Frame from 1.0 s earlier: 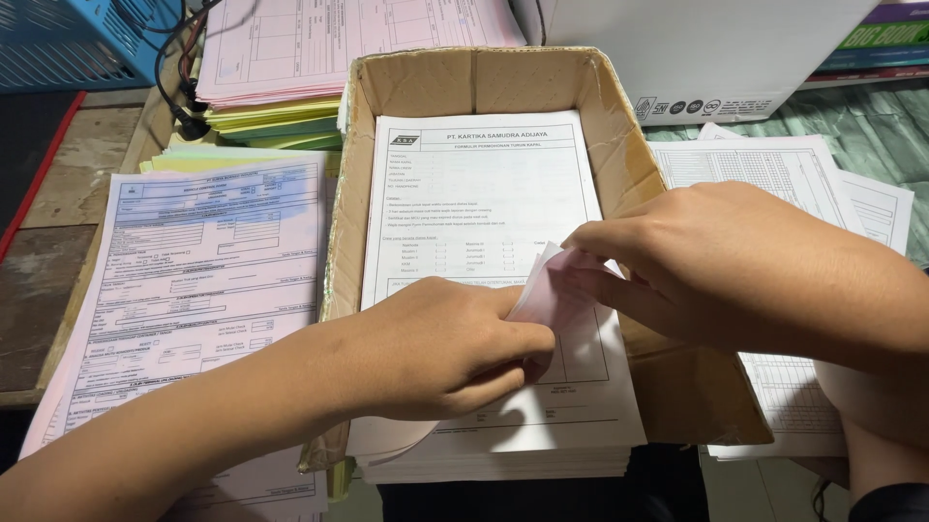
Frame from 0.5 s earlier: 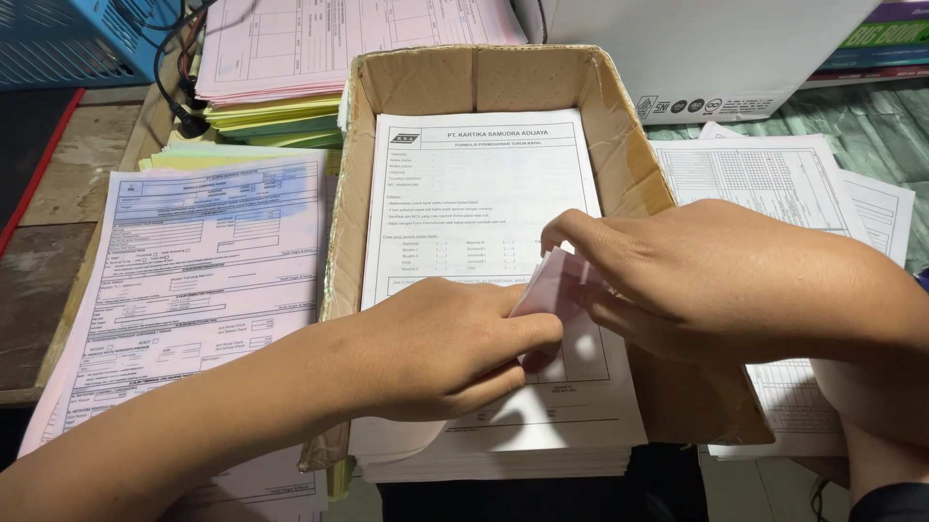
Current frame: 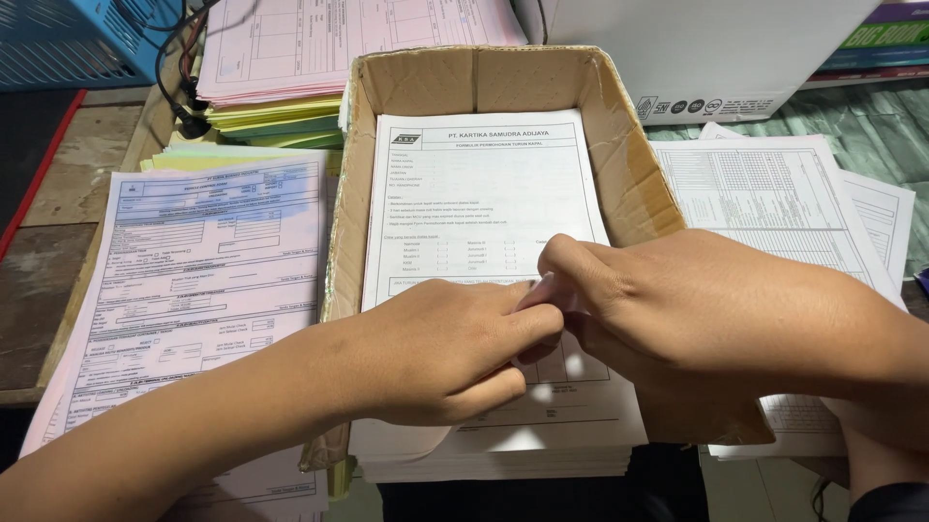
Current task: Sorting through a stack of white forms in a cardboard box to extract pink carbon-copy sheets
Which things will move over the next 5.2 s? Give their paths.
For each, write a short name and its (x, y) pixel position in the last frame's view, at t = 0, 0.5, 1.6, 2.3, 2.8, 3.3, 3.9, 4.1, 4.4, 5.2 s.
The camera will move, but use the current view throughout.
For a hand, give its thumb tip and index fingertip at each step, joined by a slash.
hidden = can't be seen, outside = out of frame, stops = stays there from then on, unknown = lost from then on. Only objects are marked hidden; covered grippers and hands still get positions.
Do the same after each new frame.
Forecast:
bunch of white forms and pink carbon-copy sheets: (540, 294) (539, 296) (551, 310) (547, 318) (541, 312) (539, 309) (548, 305) (547, 316) (536, 315) (535, 306)
left hand: (514, 374)/(517, 357) (514, 371)/(524, 359) (516, 380)/(537, 367) (540, 439)/(508, 390) (523, 397)/(494, 380) (542, 378)/(490, 380) (520, 378)/(519, 380) (515, 400)/(512, 393) (526, 394)/(516, 383) (536, 408)/(486, 371)
right hand: (570, 326)/(560, 318) (570, 306)/(549, 280) (556, 301)/(566, 297) (601, 416)/(603, 393) (609, 327)/(626, 333) (607, 327)/(610, 334) (603, 459)/(624, 382) (598, 442)/(575, 391) (574, 360)/(595, 339) (587, 339)/(610, 318)

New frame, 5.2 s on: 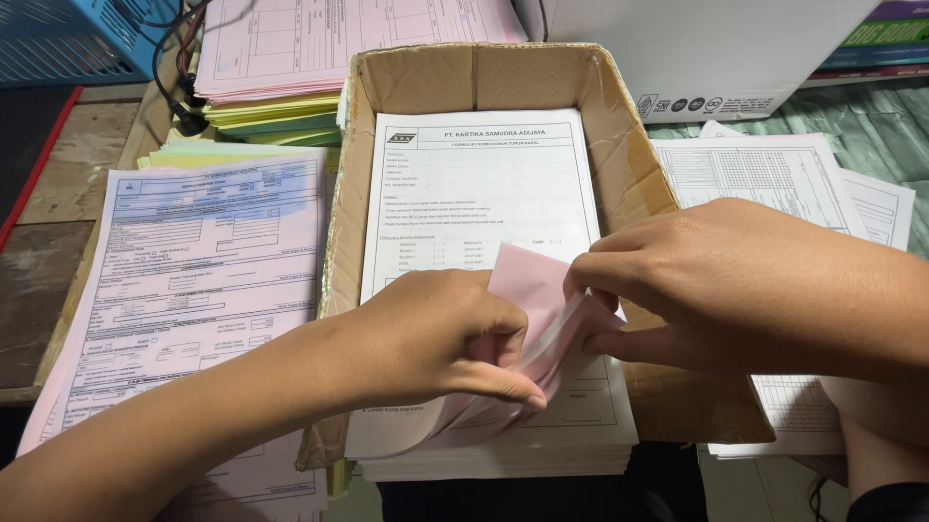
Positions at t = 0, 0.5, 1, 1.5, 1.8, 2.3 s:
left hand: (535, 406)/(486, 369) (507, 372)/(538, 316) (512, 380)/(516, 379) (525, 375)/(516, 379) (531, 379)/(490, 375) (534, 396)/(473, 364)
right hand: (587, 338)/(610, 316) (599, 308)/(614, 302) (609, 436)/(623, 365) (570, 332)/(588, 313) (577, 336)/(574, 311) (578, 323)/(591, 301)

